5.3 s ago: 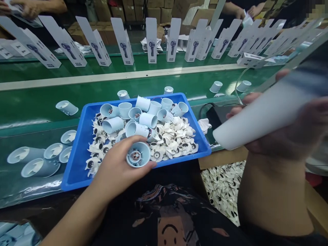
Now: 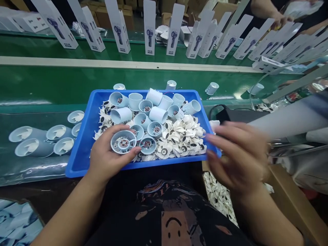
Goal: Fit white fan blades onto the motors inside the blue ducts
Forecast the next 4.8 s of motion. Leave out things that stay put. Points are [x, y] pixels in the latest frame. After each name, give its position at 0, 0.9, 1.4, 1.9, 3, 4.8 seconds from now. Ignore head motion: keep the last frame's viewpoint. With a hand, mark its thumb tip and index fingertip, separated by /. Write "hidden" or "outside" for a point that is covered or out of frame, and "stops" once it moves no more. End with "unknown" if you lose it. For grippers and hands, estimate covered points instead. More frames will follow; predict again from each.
white dispenser tool with green cap: [292, 120] [292, 120] [292, 120] [292, 120] [292, 120] [315, 114]
light blue duct with motor: [124, 142] [122, 145] [121, 144] [124, 144] [138, 171] hidden
left hand: [139, 145]/[129, 130] [137, 149]/[127, 133] [138, 148]/[127, 132] [138, 148]/[128, 132] [153, 180]/[145, 153] unknown
right hand: [187, 146]/[188, 131] [179, 141]/[177, 143] [177, 141]/[176, 143] [179, 145]/[173, 144] [144, 175]/[144, 173] outside/[285, 93]

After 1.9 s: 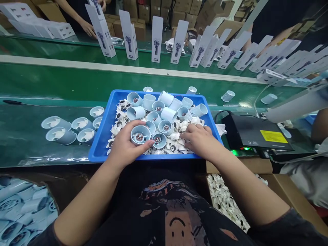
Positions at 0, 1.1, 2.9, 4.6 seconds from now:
white dispenser tool with green cap: [300, 104] [300, 104] [314, 114] [303, 126]
light blue duct with motor: [140, 135] [154, 157] hidden [143, 142]
left hand: [153, 139]/[144, 126] [167, 166]/[161, 142] unknown
right hand: [186, 143]/[180, 141] [160, 160]/[159, 159] [326, 122]/[287, 98] outside/[300, 114]

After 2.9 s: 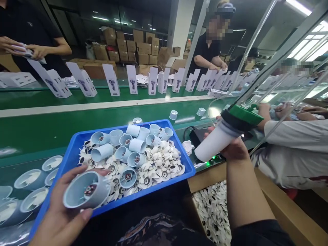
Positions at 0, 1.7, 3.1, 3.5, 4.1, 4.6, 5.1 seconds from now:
white dispenser tool with green cap: [224, 133] [228, 142] [235, 122] stops
right hand: [235, 136]/[215, 119] [237, 140]/[224, 130] [217, 157]/[220, 159] [217, 157]/[220, 160] [222, 154]/[225, 158] [159, 154]/[154, 156] [162, 160]/[162, 159]

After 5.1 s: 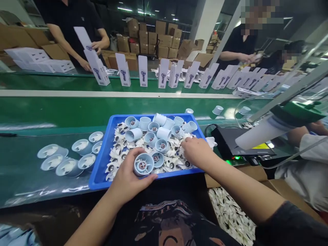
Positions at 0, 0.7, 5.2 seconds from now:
light blue duct with motor: [143, 165] [147, 176] [184, 110]
light blue duct with motor: [159, 119] [159, 119] [196, 175]
white fan blade: hidden [152, 175] [185, 109]
left hand: [151, 170]/[144, 152] [149, 175]/[150, 163] [216, 184]/[208, 163]
right hand: [187, 149]/[186, 149] [147, 177]/[149, 176] unknown

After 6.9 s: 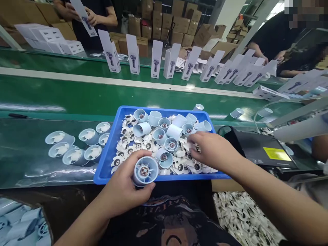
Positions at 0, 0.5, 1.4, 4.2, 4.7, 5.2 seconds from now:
light blue duct with motor: [146, 171] [165, 166] [182, 126] [174, 189] [200, 183] [224, 177]
white fan blade: [194, 146] [163, 167] [169, 129] [178, 174] [156, 164] [139, 157]
left hand: [151, 178]/[152, 154] [170, 168]/[170, 156] [186, 138]/[193, 116] [210, 228]/[192, 161] [133, 144]/[162, 139] [118, 155]/[141, 139]
right hand: [193, 150]/[190, 148] [173, 166]/[165, 162] [194, 158]/[194, 134] unknown

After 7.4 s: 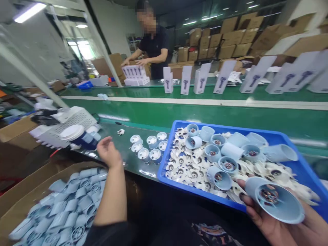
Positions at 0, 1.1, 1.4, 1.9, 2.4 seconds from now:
light blue duct with motor: hidden [212, 180] [214, 186] [222, 196] [213, 189]
white fan blade: hidden hidden [291, 184] [221, 196] [213, 188]
left hand: [110, 138]/[107, 134] [215, 189]/[221, 169] [216, 197]/[221, 174] [229, 200]/[231, 187] [229, 197]/[220, 178]

